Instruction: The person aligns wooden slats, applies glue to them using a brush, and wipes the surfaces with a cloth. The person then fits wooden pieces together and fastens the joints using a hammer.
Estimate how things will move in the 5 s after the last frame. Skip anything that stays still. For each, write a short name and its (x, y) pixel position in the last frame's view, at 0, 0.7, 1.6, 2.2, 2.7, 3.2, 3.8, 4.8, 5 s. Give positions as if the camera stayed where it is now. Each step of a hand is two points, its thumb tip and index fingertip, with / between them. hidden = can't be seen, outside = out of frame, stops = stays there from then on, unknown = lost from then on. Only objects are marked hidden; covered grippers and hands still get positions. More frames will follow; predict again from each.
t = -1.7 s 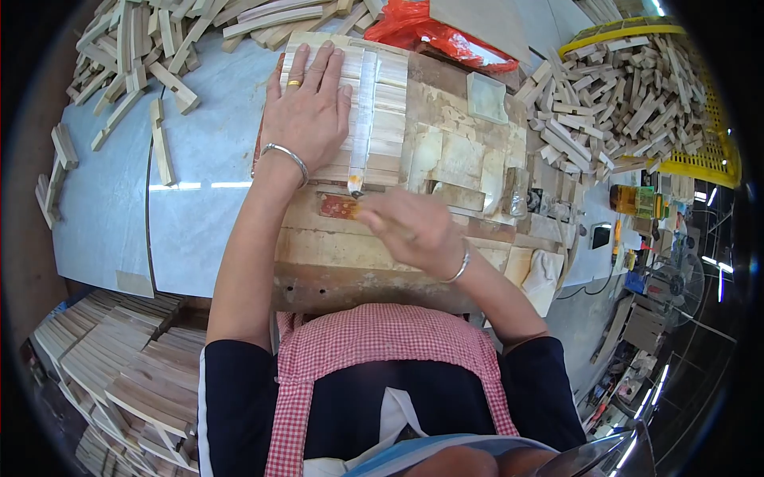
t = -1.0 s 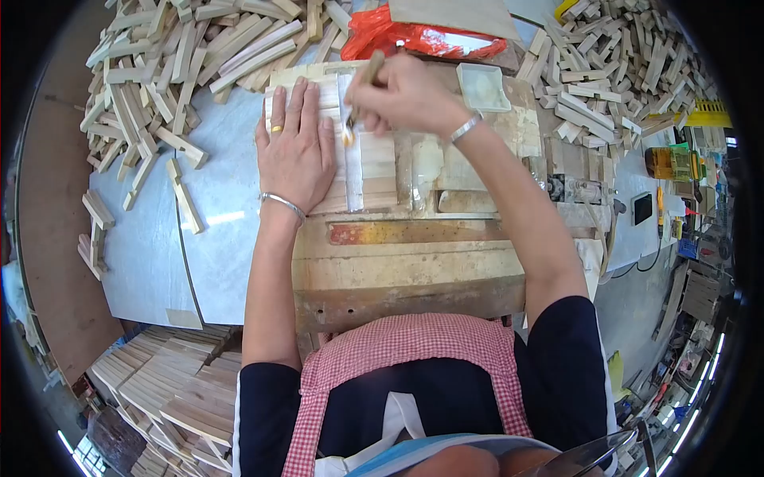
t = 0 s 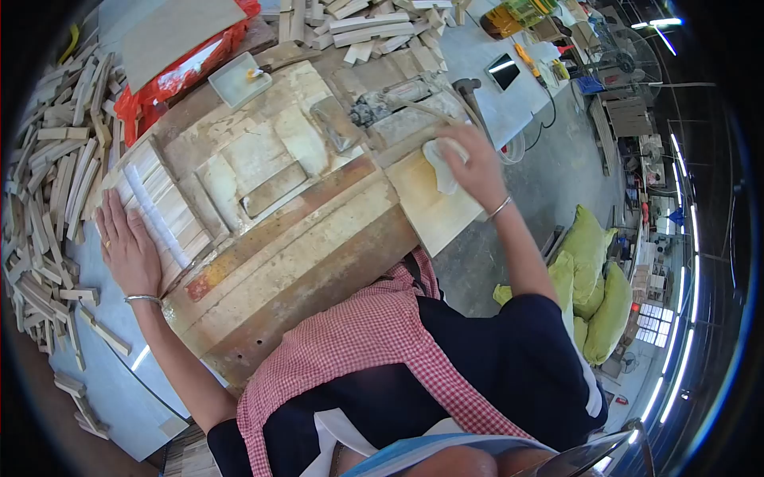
white wiping cloth: (443, 165) (137, 161) (176, 266) (159, 267) (102, 169) (118, 126) (468, 167) (484, 183) (488, 176)
right hand: (441, 145)/(440, 131) (159, 159)/(133, 157) (194, 262)/(178, 261) (186, 267)/(170, 267) (111, 148)/(100, 161) (124, 134)/(116, 135) (482, 146)/(464, 140) (500, 174)/(472, 173) (509, 166)/(485, 167)

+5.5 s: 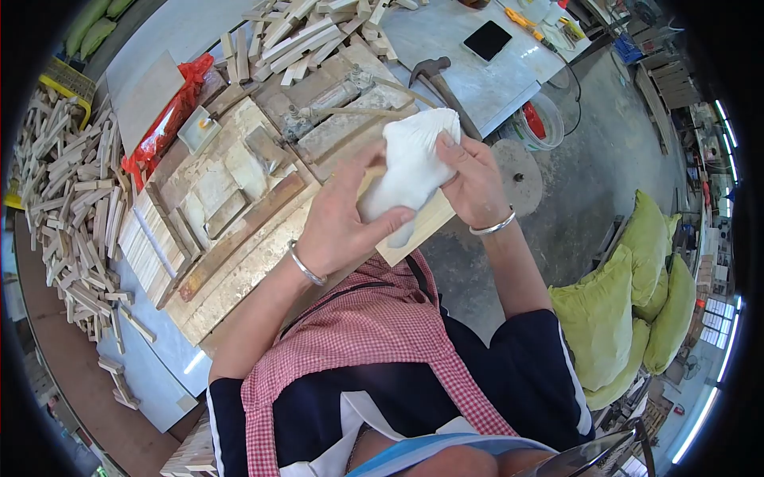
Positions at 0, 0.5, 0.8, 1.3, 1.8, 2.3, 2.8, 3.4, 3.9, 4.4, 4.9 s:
white wiping cloth: (412, 165) (383, 187) (391, 177) (396, 173) (378, 178) stops
notched wooden slat: hidden hidden hidden hidden hidden (154, 306) (200, 202) (177, 210) (180, 212) stops
short wooden crossbar: hidden hidden hidden hidden hidden hidden hidden hidden (234, 69) (202, 199) (202, 214)
left hand: (405, 199)/(387, 157) (379, 186)/(381, 169) (382, 179)/(376, 165) (309, 263)/(297, 244) (159, 328)/(156, 318) (146, 346)/(142, 333) (141, 300)/(137, 290) (183, 243)/(176, 217) stops
right hand: (443, 130)/(415, 133) (394, 219)/(389, 145) (384, 199)/(399, 148) (402, 214)/(416, 165) (167, 300)/(162, 294) (160, 312)/(156, 308) (172, 196)/(172, 181) (180, 177)/(172, 168) (234, 43)/(231, 43) (228, 176)/(211, 176) (240, 186)/(219, 196)

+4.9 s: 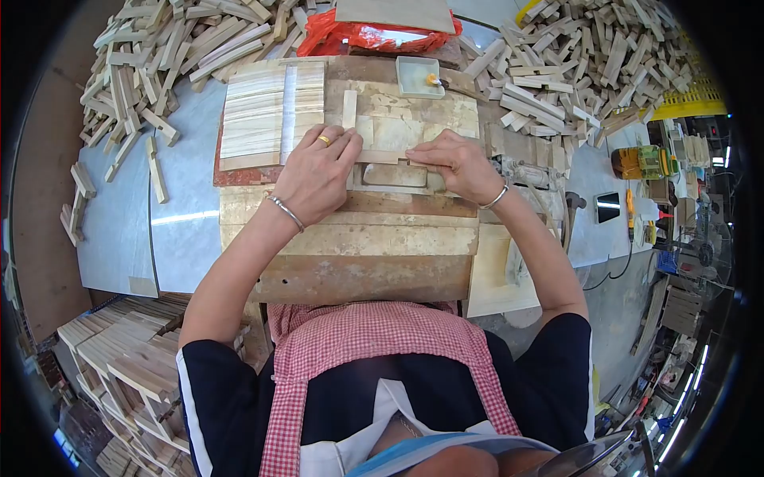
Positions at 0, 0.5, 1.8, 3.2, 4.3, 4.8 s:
short wooden crossbar: (384, 156) (389, 158) (393, 157) (399, 159) (401, 159) (394, 158)
notched wooden slat: hidden hidden hidden (458, 127) (454, 160) (447, 146)
left hand: (338, 164)/(358, 135) (200, 99)/(199, 79) (288, 145)/(280, 114) (428, 217)/(426, 161) (438, 222)/(453, 180) (435, 219)/(442, 183)
right hand: (432, 168)/(409, 156) (431, 165)/(407, 153) (430, 164)/(412, 154) (440, 87)/(443, 62) (446, 115)/(450, 105) (349, 94)/(349, 87)

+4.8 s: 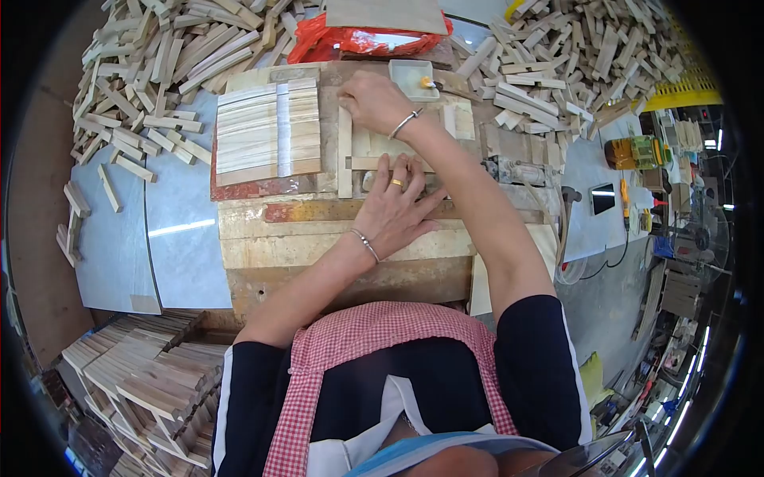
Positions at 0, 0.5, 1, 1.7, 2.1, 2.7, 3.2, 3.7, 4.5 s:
white wiping cloth: hidden hidden hidden (518, 250) (440, 159) (438, 130) (540, 236) (522, 230) (365, 159)
notched wooden slat: (345, 148) (345, 154) (345, 152) (349, 147) (349, 147) (346, 143) (357, 94) (358, 117) (345, 147)
short wooden crossbar: (392, 165) (396, 164) (392, 163) (399, 166) (399, 166) (399, 165) (413, 121) (405, 137) hidden
notched wooden slat: (451, 134) (451, 134) (451, 134) (451, 134) (451, 134) (445, 157) (487, 145) (460, 138) (442, 146)
left hand: (435, 223)/(441, 186) (431, 224)/(449, 183) (424, 224)/(440, 185) (430, 219)/(419, 166) (426, 218)/(417, 170) (404, 178)/(408, 155) (400, 125)/(412, 123) (419, 146)/(423, 133) (424, 227)/(406, 179)
right hand: (343, 100)/(343, 93) (343, 106)/(346, 100) (344, 105)/(344, 98) (513, 258)/(522, 236) (447, 166)/(441, 149) (442, 133)/(434, 118) (534, 231)/(541, 215) (516, 227)/(522, 211) (377, 164)/(359, 154)

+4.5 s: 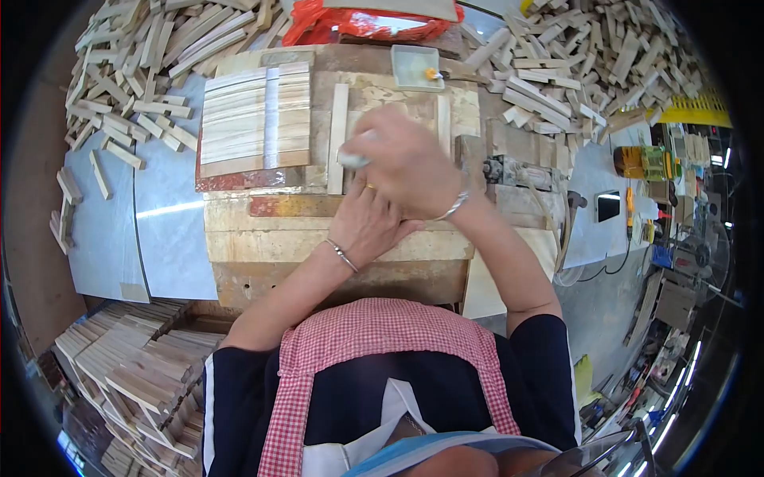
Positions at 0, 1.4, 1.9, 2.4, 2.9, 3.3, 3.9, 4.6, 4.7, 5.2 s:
white wiping cloth: (356, 155) (514, 252) stops
claw hammer: (574, 211) (573, 211) (552, 184) (499, 166) (420, 140) (411, 135) (565, 165) (565, 216) (568, 222) (568, 231)
notched wooden slat: (338, 137) (338, 137) (338, 137) (338, 137) (338, 137) (338, 137) (338, 137) (342, 113) (358, 93) (386, 81)
short wooden crossbar: hidden (389, 158) (389, 158) (389, 158) (389, 158) (389, 158) (389, 158) (394, 153) (404, 146) (396, 140)
notched wooden slat: (444, 134) (444, 134) (444, 134) (444, 134) (444, 134) (444, 134) (444, 134) (448, 148) (463, 157) (439, 181)
left hand: (418, 228)/(402, 176) (421, 221)/(406, 161) (421, 223)/(408, 161) (418, 224)/(406, 160) (417, 225)/(403, 169) (414, 226)/(402, 178) (413, 224)/(402, 167) (391, 161)/(396, 148) (401, 155)/(411, 143) (399, 142)/(406, 129)
right hand: (369, 160)/(350, 149) (566, 239)/(571, 239) (552, 238)/(565, 214) (500, 224)/(517, 190) (434, 201)/(438, 157) (416, 200)/(411, 155) (554, 223)/(564, 195) (561, 265)/(569, 243) (564, 269)/(572, 248) (566, 276)/(571, 255)

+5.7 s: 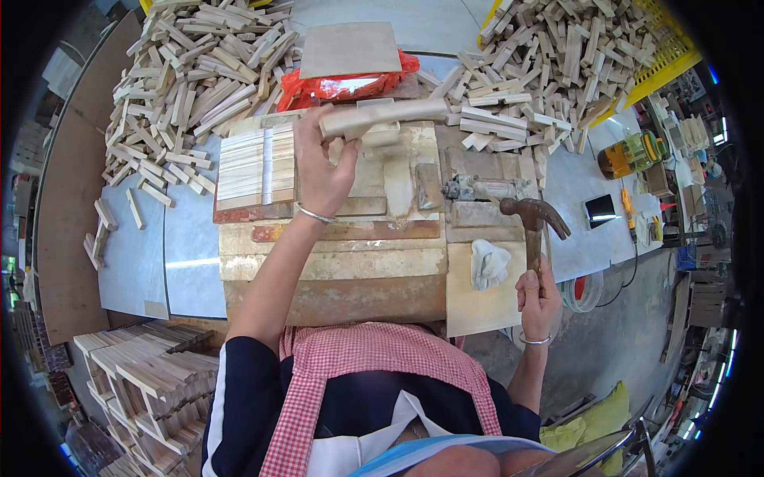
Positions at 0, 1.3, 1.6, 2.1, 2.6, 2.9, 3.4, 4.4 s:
claw hammer: (534, 231) (403, 108) (394, 102) (391, 137) (471, 137) (553, 208) (571, 244) (557, 222)
notched wooden slat: (384, 116) (381, 149) (381, 148) (374, 150) (337, 111) (320, 134) (328, 160) (314, 177)
short wooden crossbar: (364, 141) (359, 168) (358, 168) (354, 170) (343, 156) (359, 159) (369, 178) (356, 190)
notched wooden slat: (400, 179) (372, 184) (372, 184) (372, 183) (387, 169) (405, 160) (415, 173) (399, 176)
left hand: (355, 143)/(338, 123) (352, 176)/(349, 158) (351, 174)/(349, 161) (353, 173)/(349, 159) (337, 152)/(336, 147) (344, 161)/(349, 162) (376, 180)/(381, 168) (388, 241)/(365, 184)
right hand: (530, 273)/(537, 250) (429, 183)/(420, 140) (426, 179)/(419, 127) (434, 186)/(424, 142) (499, 202)/(505, 157) (553, 260)/(564, 232) (565, 273)/(570, 261) (557, 244)/(566, 233)

